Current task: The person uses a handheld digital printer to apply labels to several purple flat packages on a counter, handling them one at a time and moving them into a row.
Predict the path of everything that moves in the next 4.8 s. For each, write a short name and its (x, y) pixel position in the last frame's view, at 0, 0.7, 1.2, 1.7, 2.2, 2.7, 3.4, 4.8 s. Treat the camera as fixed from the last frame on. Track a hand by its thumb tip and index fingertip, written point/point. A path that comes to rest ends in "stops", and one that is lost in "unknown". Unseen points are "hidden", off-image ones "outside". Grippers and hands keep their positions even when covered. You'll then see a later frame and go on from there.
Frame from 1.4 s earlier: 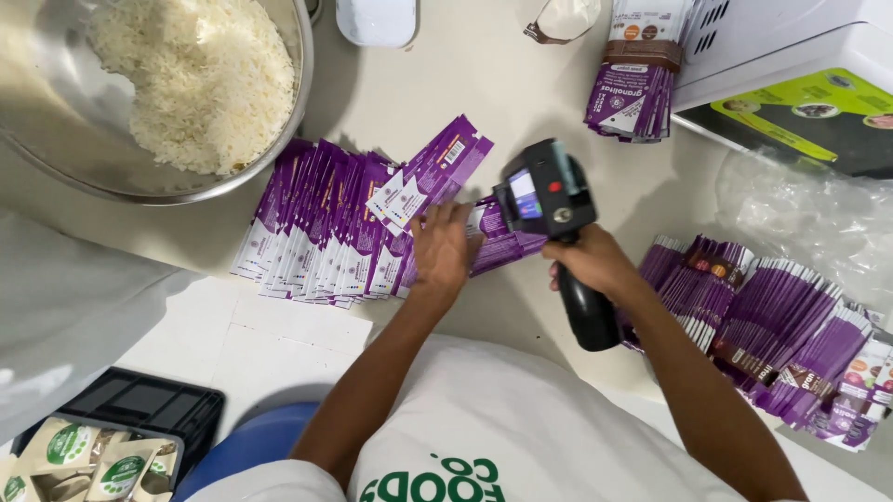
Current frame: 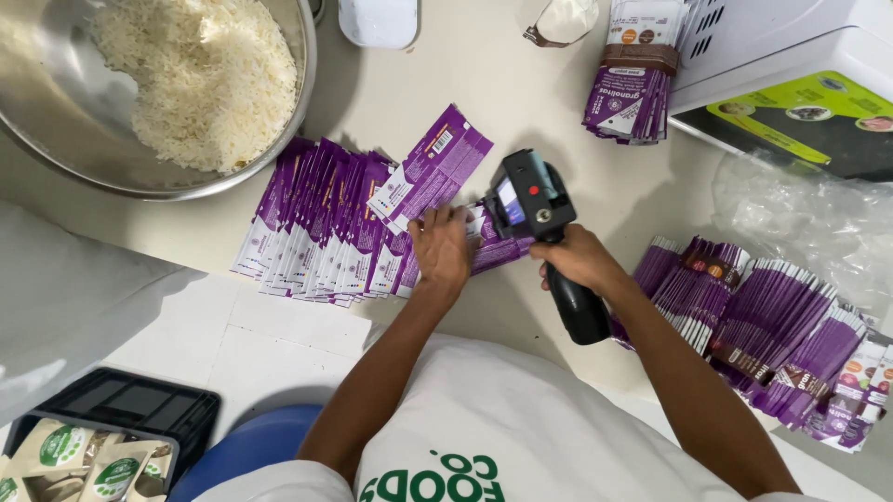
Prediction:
black handheld printer: (546, 223) (541, 220) (624, 199) (571, 211) (597, 201) (548, 220) (559, 217) (590, 209)
purple flat package: hidden (500, 241) (509, 227) (425, 167) (425, 167) hidden hidden hidden
purple flat package: hidden hidden hidden (504, 228) (495, 206) (433, 169) hidden hidden
purple flat package: hidden hidden hidden hidden hidden hidden (502, 233) (433, 171)
left hand: (478, 241)/(468, 223) (478, 240)/(471, 223) (474, 235)/(468, 225) (486, 240)/(473, 211) (467, 227)/(456, 211) (479, 239)/(469, 221) (478, 238)/(469, 227) (448, 207)/(436, 190)
right hand: (525, 254)/(537, 255) (519, 253)/(535, 255) (591, 223)/(597, 225) (547, 246)/(557, 246) (569, 230)/(580, 231) (530, 248)/(541, 249) (536, 248)/(550, 250) (563, 240)/(575, 242)

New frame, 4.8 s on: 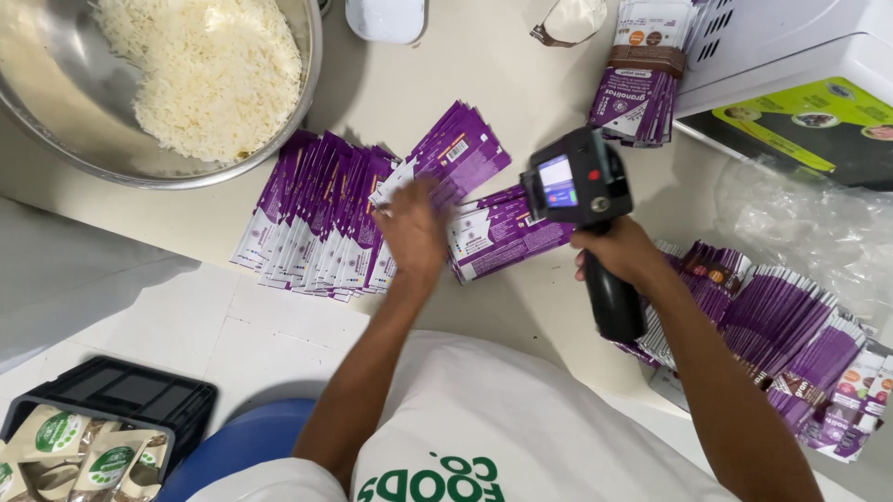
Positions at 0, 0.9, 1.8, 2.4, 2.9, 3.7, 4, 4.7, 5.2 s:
black handheld printer: (592, 209) (545, 226) (569, 218) (549, 227) (623, 205) (599, 214) (566, 232) (570, 235) (620, 219)
purple flat package: hidden hidden hidden (498, 242) (508, 227) (437, 167) hidden hidden hidden
purple flat package: hidden hidden hidden hidden hidden (501, 219) (429, 170) hidden hidden
left hand: (449, 204)/(437, 187) (479, 242)/(472, 222) (477, 239)/(469, 228) (481, 239)/(474, 219) (478, 232)/(472, 218) (469, 228)/(463, 216) (484, 243)/(474, 223) (486, 244)/(475, 224) (480, 244)/(471, 236)
right hand: (563, 240)/(576, 242) (525, 256)/(539, 255) (550, 245)/(561, 247) (528, 254)/(541, 254) (589, 233)/(598, 236) (570, 240)/(583, 243) (542, 257)/(555, 259) (548, 263)/(559, 269) (586, 245)/(601, 250)

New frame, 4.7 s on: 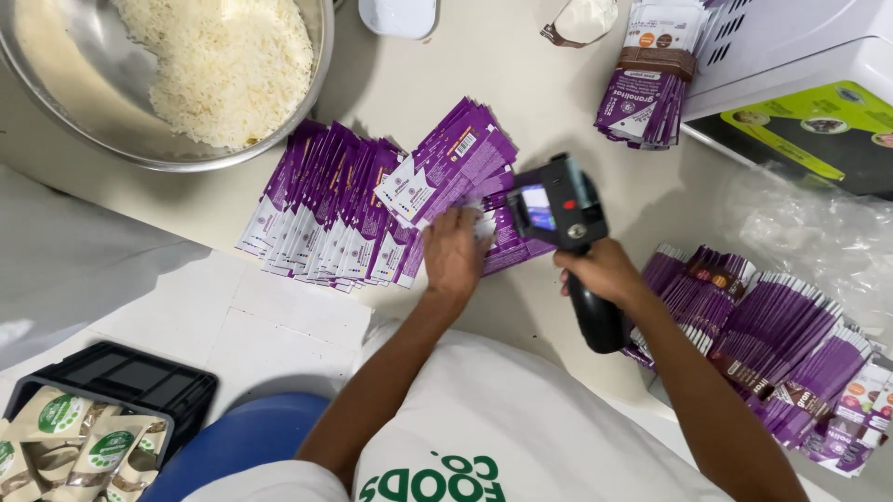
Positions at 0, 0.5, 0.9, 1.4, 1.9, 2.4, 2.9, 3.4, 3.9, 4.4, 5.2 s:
black handheld printer: (572, 231) (623, 217) (572, 235) (619, 223) (579, 231) (567, 243) (544, 235) (600, 231) (583, 227) (563, 248) (642, 251)
purple flat package: (508, 237) (514, 233) (450, 166) (450, 166) hidden hidden hidden hidden hidden hidden hidden
purple flat package: hidden hidden (509, 237) (481, 190) (459, 185) (459, 185) (459, 185) hidden hidden hidden hidden
purple flat package: hidden hidden hidden (509, 238) (509, 238) (509, 238) (509, 238) (457, 175) (457, 175) hidden hidden
purple flat package: hidden hidden hidden hidden hidden hidden hidden (510, 230) (510, 230) (510, 230) (447, 155)
left hand: (489, 239)/(479, 218) (483, 239)/(474, 231) (494, 243)/(483, 223) (444, 206)/(432, 188) (482, 240)/(478, 228) (488, 240)/(477, 211) (485, 242)/(475, 214) (467, 221)/(458, 201) (483, 240)/(476, 220) (485, 246)/(478, 221) (467, 191)/(435, 125)
right hand: (550, 258)/(560, 265) (588, 242)/(603, 248) (550, 259)/(558, 268) (588, 247)/(594, 258) (560, 255)/(571, 261) (546, 266)/(558, 272) (523, 255)/(536, 259) (575, 254)/(579, 263) (564, 248)/(573, 256) (544, 268)/(555, 272) (610, 276)/(610, 271)

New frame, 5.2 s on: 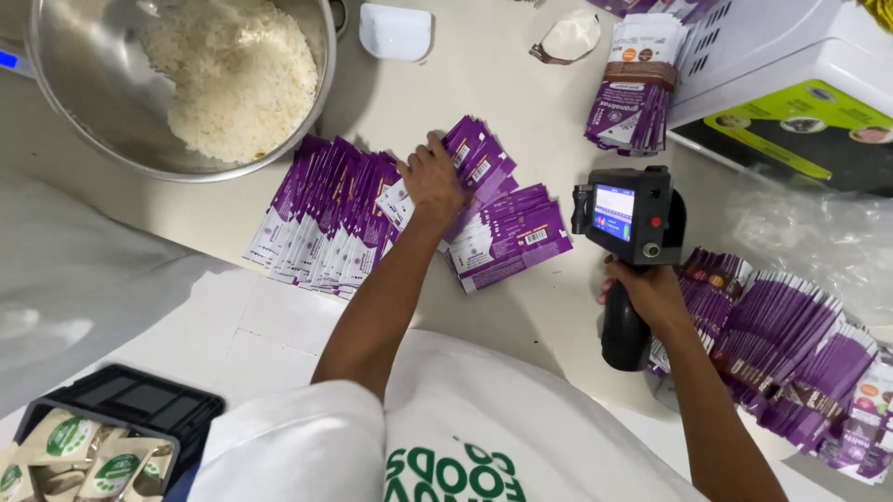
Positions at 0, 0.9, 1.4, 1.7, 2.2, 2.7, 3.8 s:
black handheld printer: (631, 245) (645, 272) (682, 290) (674, 301) (648, 308) (629, 293) (662, 267)
purple flat package: (444, 167) (405, 205) stops
purple flat package: (511, 247) (511, 247) (535, 259) (544, 268) (542, 273) (533, 263) (540, 266)
left hand: (464, 200)/(432, 139) (512, 274)/(492, 201) (524, 294)/(524, 224) (532, 305)/(536, 240) (535, 322)/(521, 239) (508, 277)/(506, 249) (505, 277)/(498, 259)
right hand: (601, 270)/(601, 267) (610, 299)/(609, 292) (650, 315)/(644, 309) (635, 335)/(630, 314) (613, 325)/(612, 329) (598, 316)/(600, 330) (630, 292)/(643, 291)

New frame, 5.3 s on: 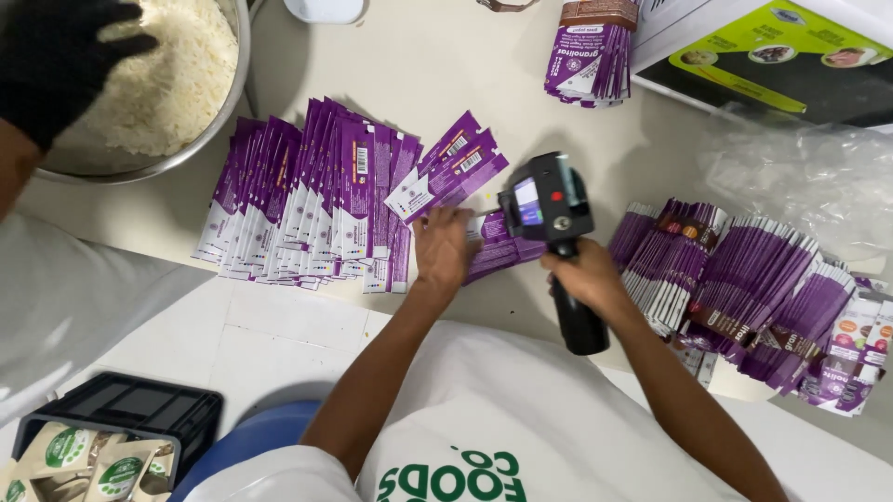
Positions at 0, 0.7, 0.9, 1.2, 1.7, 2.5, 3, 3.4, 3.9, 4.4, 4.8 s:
black handheld printer: (560, 227) (555, 231) (539, 235) (602, 216) (589, 227) (559, 234) (599, 219) (544, 231) (554, 232) (604, 217) (539, 233)
purple flat package: hidden (495, 245) (495, 245) (505, 237) (434, 178) (440, 179) (440, 179) hidden hidden hidden hidden
purple flat package: hidden hidden hidden hidden (501, 240) (501, 240) (466, 195) (450, 184) hidden hidden hidden
purple flat package: hidden hidden hidden hidden hidden hidden hidden hidden (499, 244) (474, 200) (437, 174)
left hand: (479, 243)/(474, 219) (475, 252)/(471, 225) (476, 249)/(468, 233) (472, 248)/(466, 233) (449, 222)/(446, 209) (478, 250)/(470, 231) (437, 215)/(424, 194) (472, 243)/(468, 229) (479, 250)/(472, 228) (448, 217)/(438, 206) (476, 244)/(467, 227)
right hand: (538, 261)/(548, 266) (540, 264)/(548, 269) (531, 265)/(540, 266) (575, 250)/(588, 250) (558, 265)/(569, 269) (542, 267)/(551, 271) (575, 253)/(580, 259) (530, 262)/(539, 263) (537, 265)/(546, 268) (576, 251)/(587, 255) (526, 263)/(536, 264)

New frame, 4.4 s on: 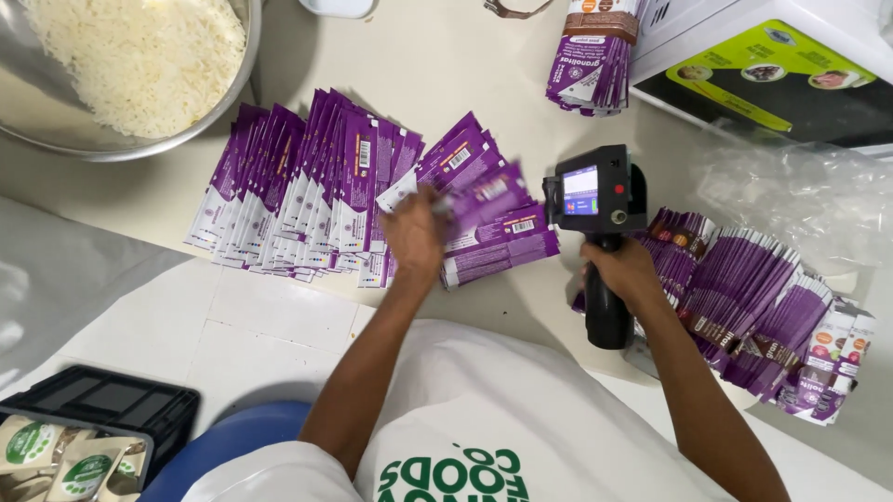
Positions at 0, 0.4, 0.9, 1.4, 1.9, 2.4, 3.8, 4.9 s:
black handheld printer: (601, 220) (537, 233) (558, 237) (597, 225) (571, 239) (584, 236) (533, 246) (595, 227)
purple flat package: (474, 199) (439, 171) (439, 171) (439, 171) hidden hidden hidden hidden
purple flat package: hidden hidden (498, 246) (502, 244) (432, 171) (432, 171) hidden hidden
purple flat package: hidden hidden hidden hidden (499, 243) (489, 226) (428, 181) hidden
left hand: (447, 215)/(438, 203) (473, 243)/(465, 226) (477, 247)/(470, 226) (470, 252)/(465, 239) (471, 249)/(465, 222) (453, 240)/(451, 235) (461, 255)/(453, 242) (467, 248)/(460, 241)
right hand: (573, 252)/(583, 257) (524, 262)/(533, 264) (540, 271)/(547, 276) (571, 259)/(579, 259) (548, 272)/(557, 276) (565, 266)/(577, 267) (523, 277)/(534, 280) (564, 263)/(573, 266)

